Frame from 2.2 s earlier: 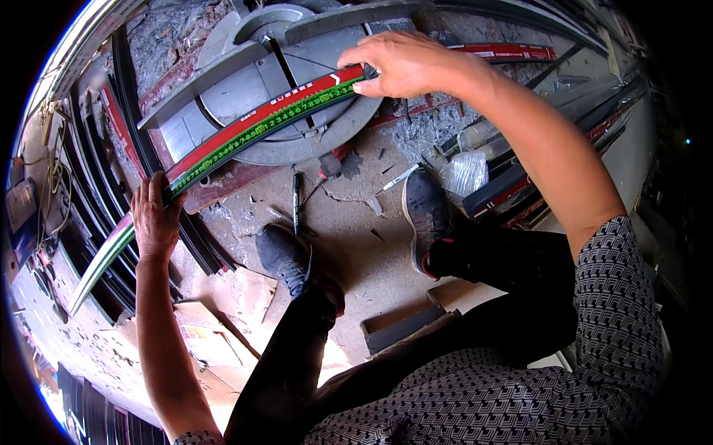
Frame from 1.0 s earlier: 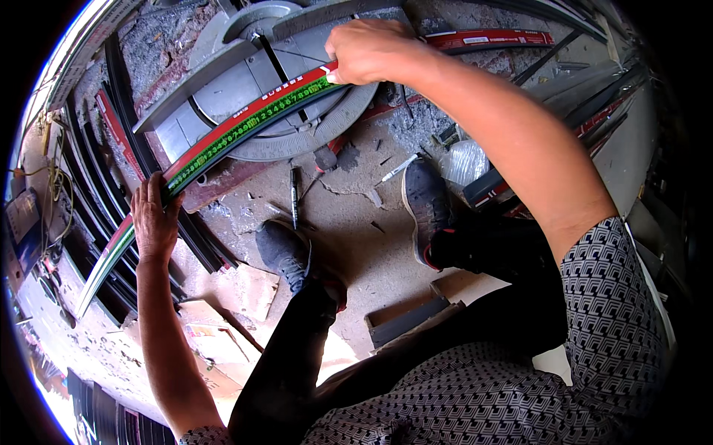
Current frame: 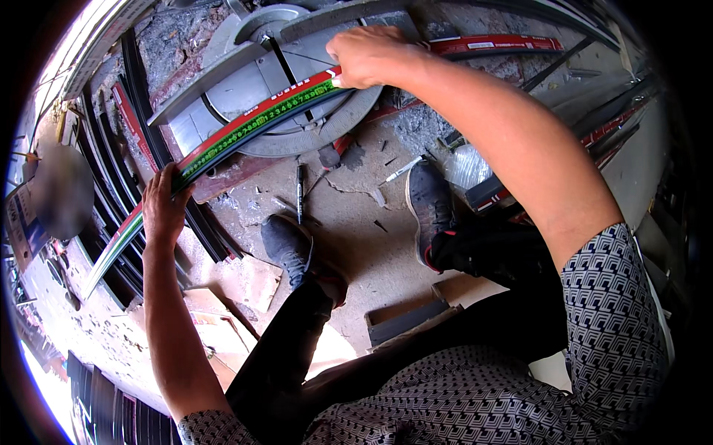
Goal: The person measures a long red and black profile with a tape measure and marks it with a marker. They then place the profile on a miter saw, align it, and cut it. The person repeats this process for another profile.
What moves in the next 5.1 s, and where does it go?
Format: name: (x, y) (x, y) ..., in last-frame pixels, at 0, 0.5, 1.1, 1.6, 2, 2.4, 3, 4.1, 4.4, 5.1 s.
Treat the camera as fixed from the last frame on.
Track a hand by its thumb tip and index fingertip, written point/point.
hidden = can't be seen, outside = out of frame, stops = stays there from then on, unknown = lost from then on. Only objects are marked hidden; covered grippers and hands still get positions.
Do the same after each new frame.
long red and black profile: (271, 100) (271, 101) (271, 104) (271, 103) (280, 98) (289, 93) (301, 87) stops
tape measure with green blade: (265, 118) (266, 119) (267, 120) (266, 119) (258, 125) (257, 125) (304, 101) stops
left hand: (187, 187)/(172, 163) (188, 185)/(171, 163) (188, 184)/(170, 161) (196, 179)/(172, 150) (336, 128)/(320, 86) (341, 124)/(327, 82) stops
right hand: (341, 82)/(345, 61) (341, 83)/(342, 63) (341, 83)/(341, 64) (342, 83)/(343, 64) (339, 84)/(344, 63) (343, 78)/(343, 64) (391, 48)/(400, 44) (284, 201)/(279, 173) (313, 199)/(319, 198) (387, 164)/(391, 175)

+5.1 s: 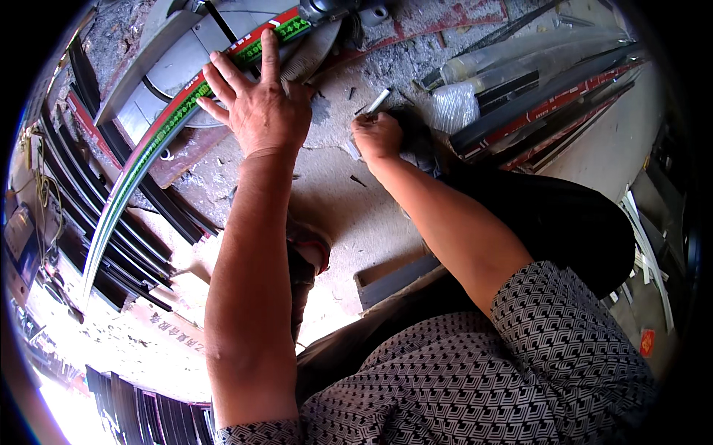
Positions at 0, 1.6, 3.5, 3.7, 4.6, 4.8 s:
tape measure with green blade: (247, 53) (206, 92) hidden (203, 94) stops
white marker: (375, 103) (247, 11) (247, 13) (246, 11) outside (316, 6)
right hand: (358, 114)/(365, 125) (257, 28)/(259, 27) (257, 28)/(260, 27) (258, 26)/(262, 25) (274, 5)/outside (325, 18)/(297, 2)

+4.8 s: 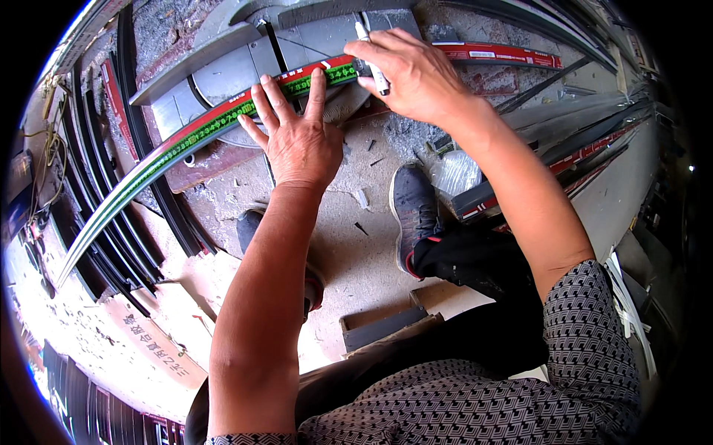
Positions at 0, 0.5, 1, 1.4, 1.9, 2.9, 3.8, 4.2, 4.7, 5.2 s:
long red and black profile: (283, 77) (253, 94) (253, 94) (253, 94) (253, 94) (253, 94) (253, 94) (253, 94) (253, 94) (277, 93)
tape measure with green blade: (245, 110) (203, 154) (278, 245) (288, 242) (285, 223) (208, 255) (209, 256) (211, 254) (292, 227) (292, 227)
white marker: (373, 60) (369, 94) (345, 233) (351, 232) (370, 194) (312, 231) (318, 230) (314, 219) (362, 165) (372, 171)
left hand: (323, 126)/(321, 71) (296, 139)/(274, 97) (238, 268)/(226, 251) (248, 259)/(245, 259) (224, 243)/(219, 245) (293, 244)/(292, 227) (282, 237)/(280, 224) (290, 239)/(279, 236) (217, 190)/(195, 158) (165, 173)/(151, 140)
right hand: (372, 70)/(354, 49) (353, 110)/(346, 82) (348, 236)/(334, 224) (344, 234)/(339, 218) (363, 199)/(363, 182) (293, 228)/(300, 213) (312, 207)/(313, 213) (306, 199)/(309, 216) (368, 159)/(371, 170) (470, 74)/(475, 38)

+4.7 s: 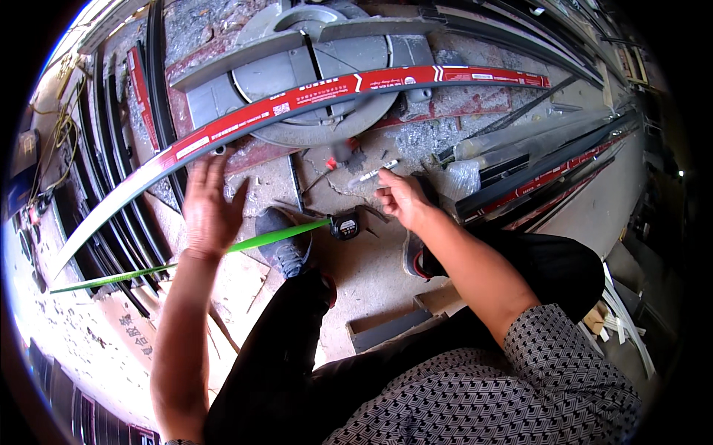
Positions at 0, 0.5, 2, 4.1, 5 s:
long red and black profile: (290, 102) (303, 100) (290, 68) (281, 72) (266, 78)
left hand: (244, 183)/(228, 149) (185, 167)/(175, 132) (152, 138)/(154, 114) (178, 116)/(179, 107) (176, 121)/(176, 106)
right hand: (380, 168)/(381, 178) (470, 94)/(476, 62) (469, 59)/(465, 39) unknown

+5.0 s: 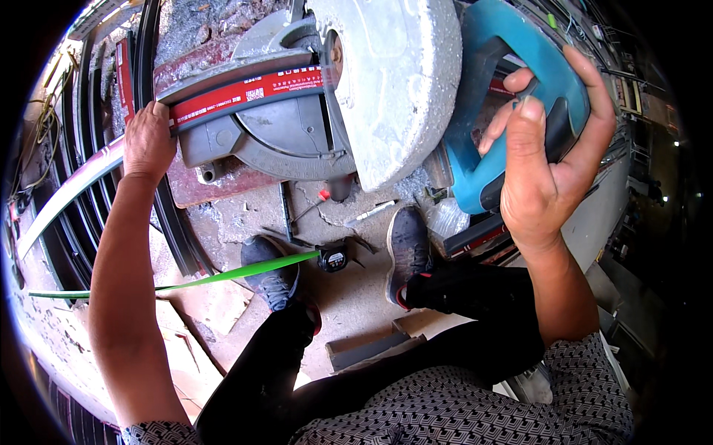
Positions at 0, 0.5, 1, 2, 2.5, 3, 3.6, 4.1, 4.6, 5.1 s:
long red and black profile: (262, 89) (260, 90) (260, 90) (259, 89) (258, 90) (258, 90) (259, 90) (255, 93) (219, 104) (209, 106)
right hand: (528, 105)/(566, 52) (531, 106)/(566, 52) (527, 108)/(561, 49) (536, 87)/(562, 34) (523, 103)/(559, 53) (523, 104)/(561, 56) (517, 104)/(562, 57) (508, 106)/(548, 59) (492, 107)/(550, 58) (474, 120)/(533, 71)

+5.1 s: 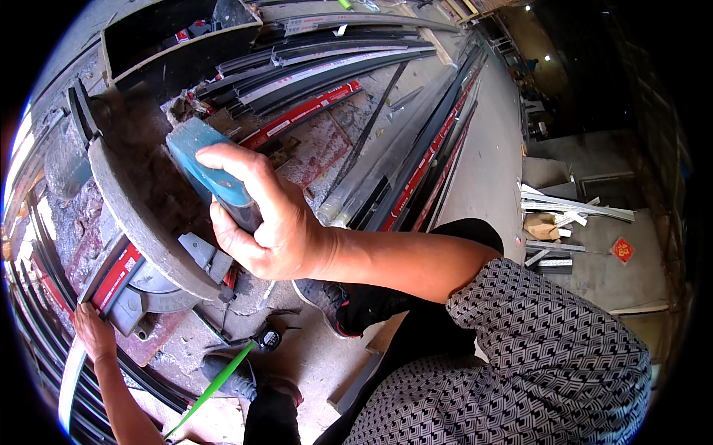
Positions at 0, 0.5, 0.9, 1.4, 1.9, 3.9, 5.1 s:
long red and black profile: (116, 278) (116, 277) (117, 273) (119, 274) (109, 288) outside outside
left hand: (92, 313)/(89, 308) (94, 316)/(90, 310) (94, 314)/(90, 308) (96, 316)/(91, 306) (102, 313)/(95, 303) outside (194, 371)/(189, 366)
right hand: (219, 213)/(212, 151) (225, 220)/(218, 169) (229, 227)/(225, 176) (239, 239)/(238, 199) (203, 134)/(197, 74) unknown

